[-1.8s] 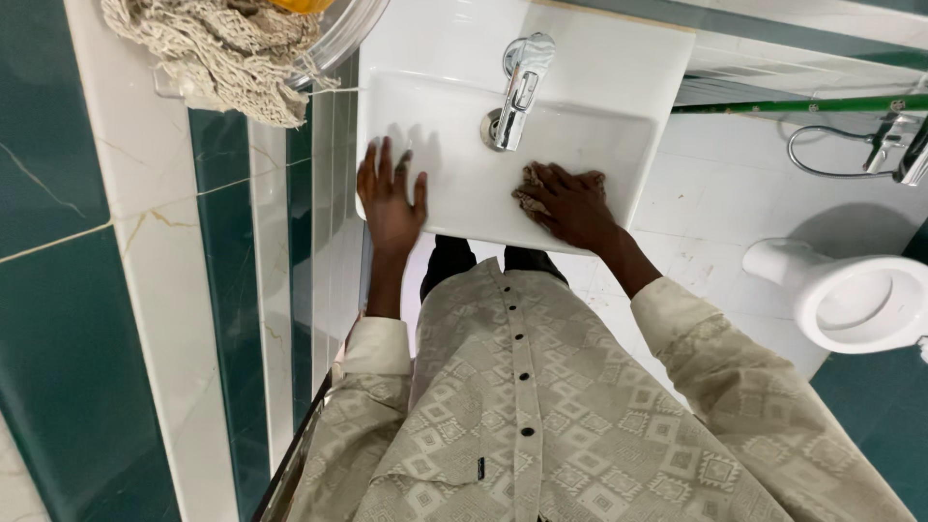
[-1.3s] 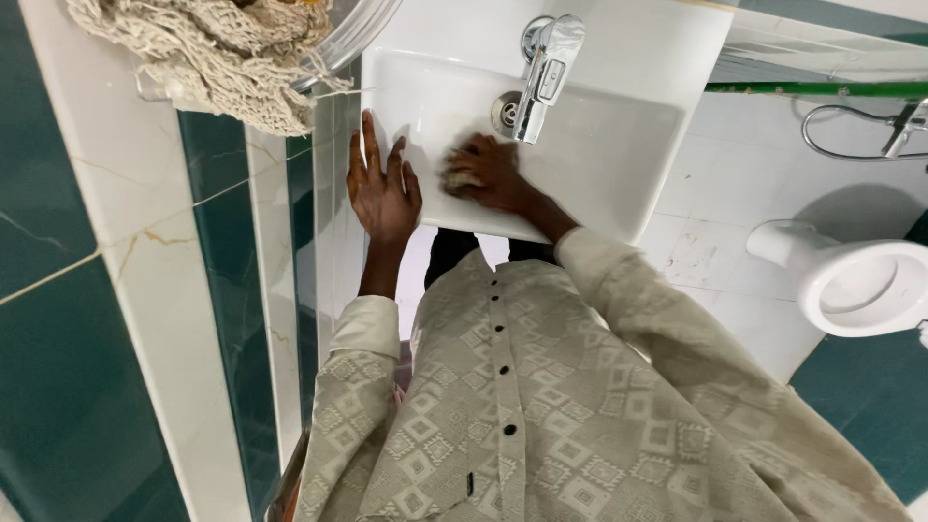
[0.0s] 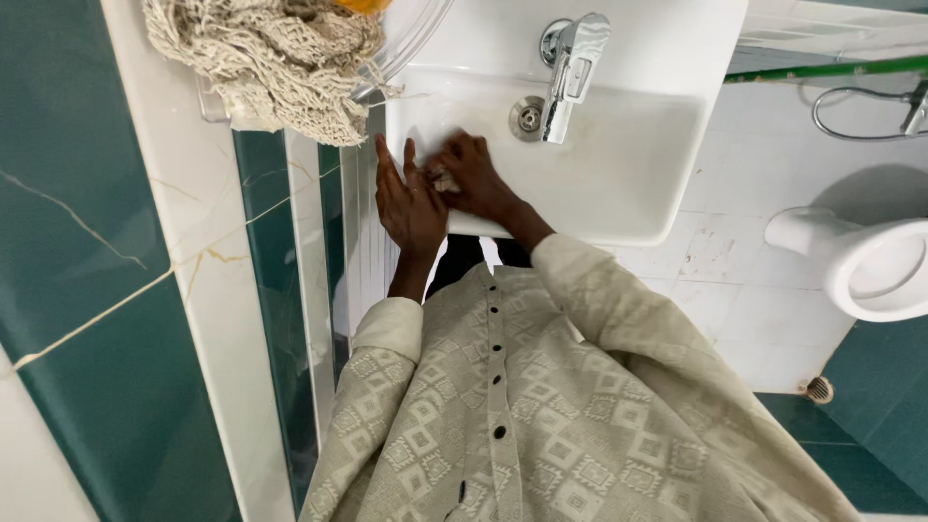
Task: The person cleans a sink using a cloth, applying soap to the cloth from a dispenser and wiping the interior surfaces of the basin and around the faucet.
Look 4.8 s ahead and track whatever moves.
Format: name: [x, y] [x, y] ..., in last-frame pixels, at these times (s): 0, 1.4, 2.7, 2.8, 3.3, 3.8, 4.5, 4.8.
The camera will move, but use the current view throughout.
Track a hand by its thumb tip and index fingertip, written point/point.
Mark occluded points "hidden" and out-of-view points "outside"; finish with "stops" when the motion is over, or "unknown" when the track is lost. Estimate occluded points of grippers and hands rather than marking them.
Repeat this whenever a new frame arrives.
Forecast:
brown checkered cloth: [444, 171] [580, 183] [511, 1] outside outside [490, 3] outside [531, 49]
left hand: [424, 183]/[405, 138] [411, 168]/[414, 151] [394, 160]/[379, 147] [396, 159]/[384, 151] [391, 158]/[387, 152] [390, 156]/[375, 142] [515, 13]/outside [536, 85]/[533, 49]
right hand: [437, 198]/[435, 159] [570, 198]/[572, 187] [409, 38]/[420, 8] outside outside [449, 35]/outside [452, 199]/[470, 142] [590, 194]/[600, 172]

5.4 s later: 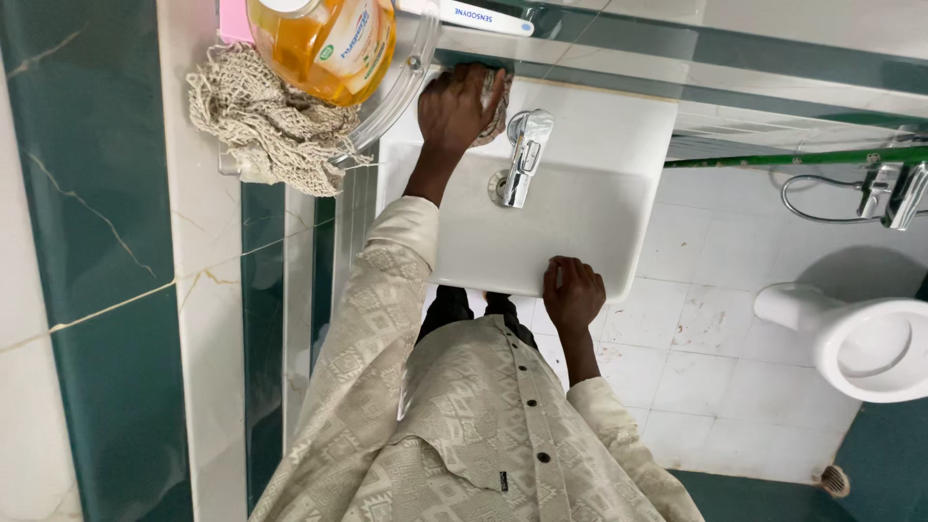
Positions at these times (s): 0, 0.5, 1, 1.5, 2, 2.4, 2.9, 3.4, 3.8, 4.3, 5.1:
brown checkered cloth: [490, 104] [494, 98] [480, 122] [464, 113] [477, 207] [425, 231] [437, 254] [492, 248] [570, 220] [586, 236] [566, 183]
left hand: [500, 76]/[481, 79] [507, 108]/[475, 73] [407, 171]/[379, 165] [407, 183]/[390, 161] [394, 189]/[391, 186] [391, 185]/[384, 180] [385, 180]/[371, 170] [384, 183]/[367, 170] [382, 182]/[366, 171] [382, 184]/[367, 174] [378, 183]/[370, 180]
right hand: [555, 260]/[554, 264] [559, 257]/[558, 265] [506, 216]/[504, 209] [410, 143]/[415, 115] [468, 229]/[468, 200] [414, 259]/[411, 226] [426, 275]/[430, 241] [484, 246]/[489, 242] [546, 253]/[541, 243] [567, 260]/[564, 248] [551, 172]/[573, 158]

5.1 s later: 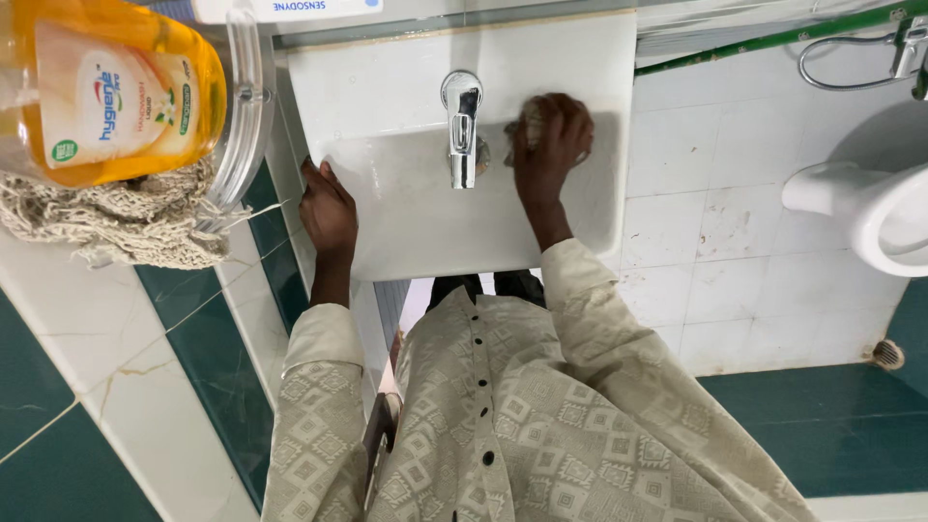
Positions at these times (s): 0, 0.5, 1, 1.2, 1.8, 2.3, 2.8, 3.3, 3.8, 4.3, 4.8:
brown checkered cloth: [539, 126] [541, 69] [513, 67] [560, 57] [514, 84] [525, 97] [423, 156] [551, 136] [358, 177] [347, 170] [361, 120]
left hand: [325, 164]/[319, 162] [325, 160]/[314, 155] [323, 154]/[310, 149] [324, 153]/[309, 146] [323, 155]/[312, 150] [326, 155]/[317, 153] [326, 157]/[312, 151] [333, 147]/[332, 156] [346, 159]/[332, 142] [349, 228]/[357, 202] [363, 223]/[358, 204]
right hand: [519, 116]/[540, 95] [514, 75]/[554, 43] [496, 94]/[510, 47] [537, 60]/[580, 32] [498, 104]/[522, 64] [506, 128]/[525, 97] [435, 138]/[461, 127] [542, 138]/[566, 134] [360, 200]/[351, 160] [360, 187]/[342, 160] [337, 154]/[327, 132]

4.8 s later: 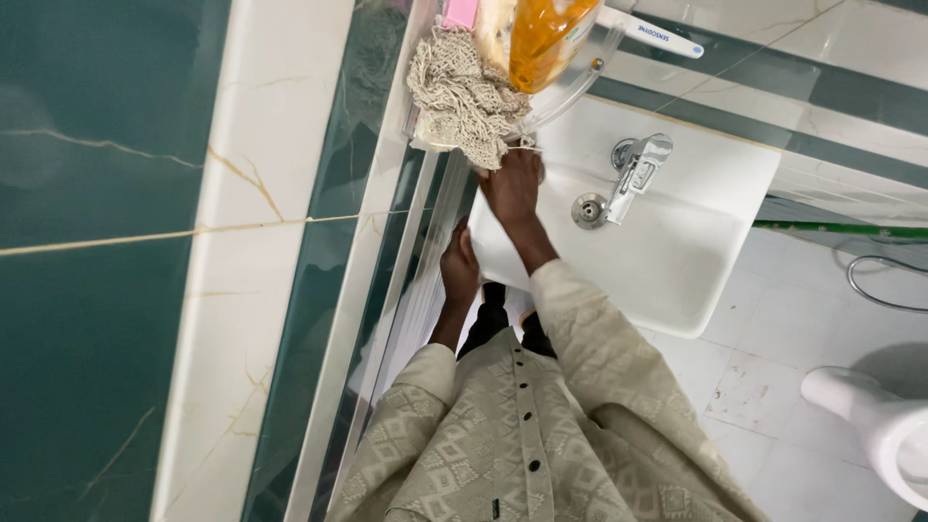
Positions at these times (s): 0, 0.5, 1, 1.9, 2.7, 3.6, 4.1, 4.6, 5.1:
brown checkered cloth: [510, 151] [493, 221] [601, 287] [548, 289] [653, 285] [655, 182] [649, 190] [650, 172] [612, 207]
left hand: [469, 232]/[467, 216] [476, 231]/[475, 211] [529, 278]/[543, 260] [516, 274]/[527, 256] [517, 275]/[514, 273] stops
right hand: [477, 169]/[480, 149] [483, 234]/[496, 208] [577, 300]/[595, 285] [531, 311]/[539, 295] [630, 303]/[640, 290] [628, 186]/[653, 167] [620, 203]/[643, 183] [664, 164]/[657, 149] [612, 186]/[642, 172]

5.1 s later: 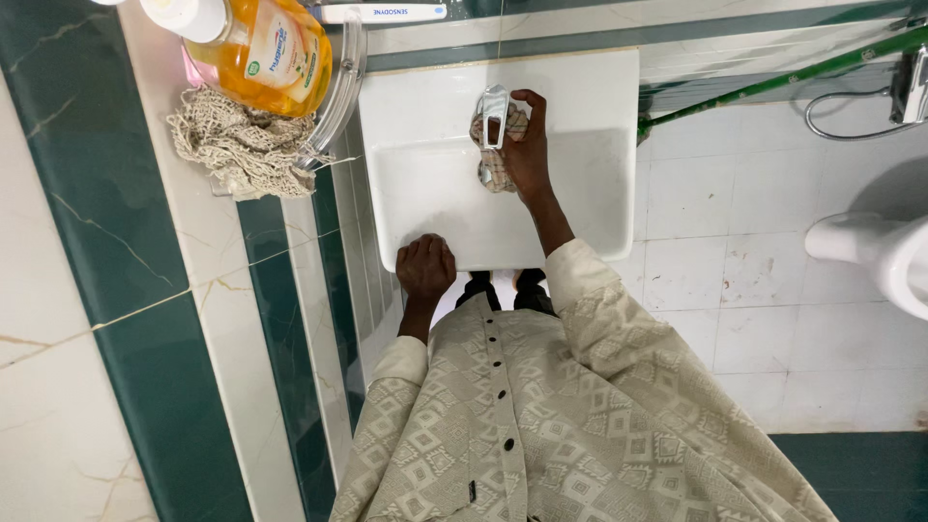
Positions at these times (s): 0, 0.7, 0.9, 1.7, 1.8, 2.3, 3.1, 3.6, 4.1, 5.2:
brown checkered cloth: [499, 145] [493, 156] [496, 167] [505, 158] [506, 167] [497, 193] [486, 165] [485, 171] [483, 157] [447, 153]
left hand: [441, 244]/[440, 242] [444, 246]/[442, 244] [446, 247]/[443, 245] [448, 244]/[445, 243] [448, 240]/[444, 240] [507, 203]/[482, 172] [465, 142]/[472, 137] [460, 130]/[474, 134] [455, 113]/[475, 117] [396, 142]/[427, 123]
right hand: [488, 125]/[513, 99] [493, 128]/[508, 103] [499, 137]/[501, 112] [512, 125]/[506, 116] [517, 133]/[502, 130] [519, 206]/[516, 179] [495, 172]/[507, 153] [494, 153]/[498, 128] [499, 136]/[502, 118] [549, 225]/[540, 215]

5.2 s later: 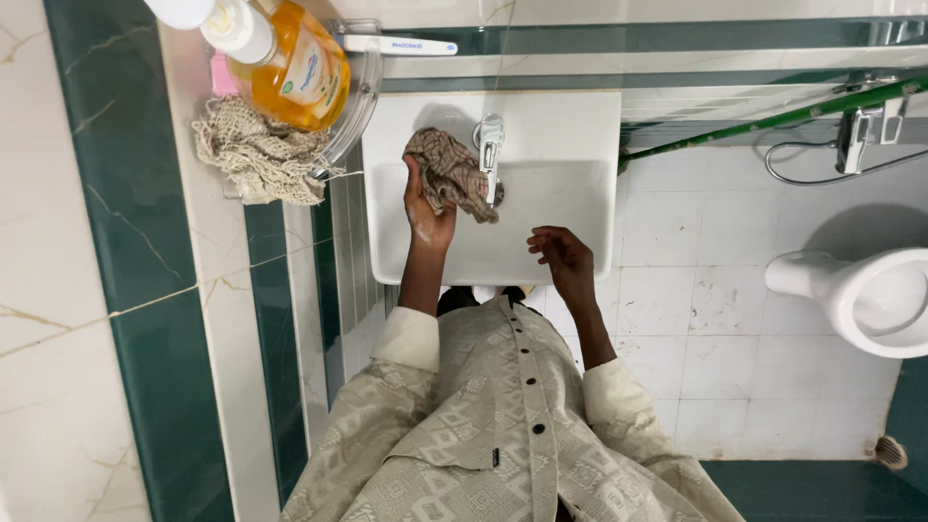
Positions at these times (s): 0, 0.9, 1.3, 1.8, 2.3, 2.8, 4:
brown checkered cloth: [451, 171] [479, 232] [461, 239] [503, 250] [519, 226] [508, 248] [512, 237]
orange soap pump bottle: [287, 70] [287, 70] [287, 70] [287, 70] [287, 70] [287, 70] [327, 21]
left hand: [404, 159]/[432, 142] [395, 232]/[420, 207] [400, 235]/[439, 211] [429, 226]/[486, 221] [499, 264]/[490, 215] [486, 248]/[476, 235] outside
right hand: [546, 242]/[537, 232] [574, 205]/[538, 195] [512, 274]/[511, 220] [526, 223]/[514, 222] [556, 218]/[551, 212] [541, 261]/[541, 234] [581, 208]/[519, 206]

